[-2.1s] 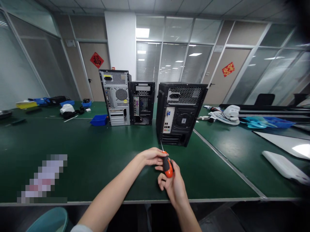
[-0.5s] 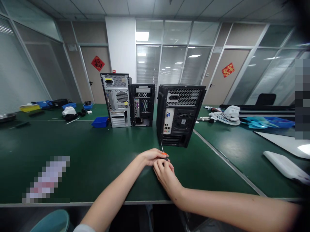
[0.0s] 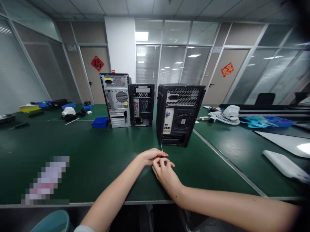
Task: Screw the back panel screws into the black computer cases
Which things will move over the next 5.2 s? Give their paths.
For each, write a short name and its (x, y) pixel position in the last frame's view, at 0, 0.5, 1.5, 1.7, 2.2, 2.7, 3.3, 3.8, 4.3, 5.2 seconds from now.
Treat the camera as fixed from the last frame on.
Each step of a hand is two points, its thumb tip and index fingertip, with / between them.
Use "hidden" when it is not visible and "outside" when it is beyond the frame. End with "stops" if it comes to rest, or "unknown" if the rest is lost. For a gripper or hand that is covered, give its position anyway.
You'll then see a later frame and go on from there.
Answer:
right hand: (161, 168)/(158, 162) (162, 165)/(161, 161) (165, 162)/(162, 160) (167, 163)/(163, 161) (164, 161)/(162, 157) (162, 159)/(163, 156) (167, 159)/(167, 159) (165, 160)/(169, 160) unknown

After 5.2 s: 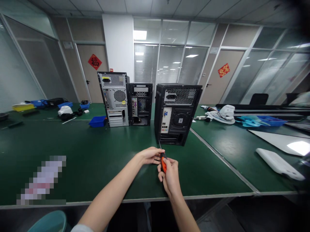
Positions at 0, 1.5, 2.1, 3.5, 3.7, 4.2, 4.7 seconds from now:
right hand: (164, 156)/(168, 159) (165, 160)/(163, 159) (164, 169)/(168, 161) (158, 166)/(153, 162) (159, 166)/(154, 162) (157, 164)/(155, 161) (159, 162)/(157, 160)

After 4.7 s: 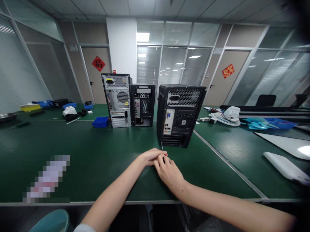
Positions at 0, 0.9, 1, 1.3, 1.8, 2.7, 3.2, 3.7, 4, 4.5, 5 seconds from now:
orange and black screwdriver: (165, 155) (164, 155) (164, 155) (164, 155) (165, 156) (166, 159) (167, 160) (166, 160) (166, 159) (166, 161) (166, 162)
right hand: (162, 164)/(159, 162) (164, 163)/(160, 160) (164, 164)/(160, 160) (166, 166)/(161, 159) (165, 164)/(164, 158) (166, 164)/(168, 162) (165, 162)/(170, 161) (165, 161)/(171, 162) (167, 160)/(171, 162) (169, 161)/(171, 163) (169, 162)/(168, 161)

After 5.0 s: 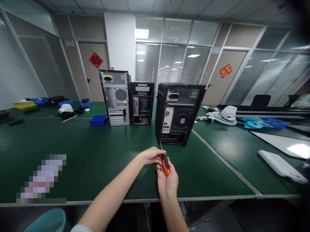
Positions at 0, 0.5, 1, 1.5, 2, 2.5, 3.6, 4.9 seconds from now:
orange and black screwdriver: (165, 160) (165, 160) (165, 161) (164, 161) (163, 161) (163, 154) (163, 158) (163, 152)
right hand: (168, 160)/(167, 159) (168, 160)/(166, 157) (168, 161)/(167, 158) (168, 161)/(165, 158) (168, 168)/(172, 166) (159, 166)/(154, 161) (161, 166)/(157, 160) (161, 159)/(158, 156)

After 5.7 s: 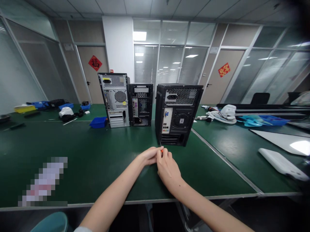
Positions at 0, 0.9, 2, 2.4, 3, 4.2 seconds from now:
orange and black screwdriver: (162, 152) (164, 154) (164, 158) (164, 159) stops
left hand: (165, 147)/(165, 153) (164, 147)/(165, 153) (166, 150)/(168, 154) (166, 151)/(168, 154) (167, 152)/(169, 155) (169, 155)/(167, 157)
right hand: (163, 159)/(159, 153) (165, 160)/(163, 156) (164, 160)/(166, 159) unknown

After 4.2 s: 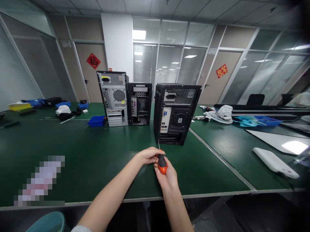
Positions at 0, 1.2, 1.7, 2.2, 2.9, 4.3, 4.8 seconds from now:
orange and black screwdriver: (161, 159) (161, 157) (162, 159) (162, 156) stops
left hand: (167, 154)/(166, 155) (166, 152)/(166, 154) (166, 151)/(166, 154) (167, 152)/(165, 154) (165, 149)/(165, 154) stops
right hand: (164, 157)/(162, 156) (151, 173)/(148, 167) (153, 175)/(150, 168) unknown

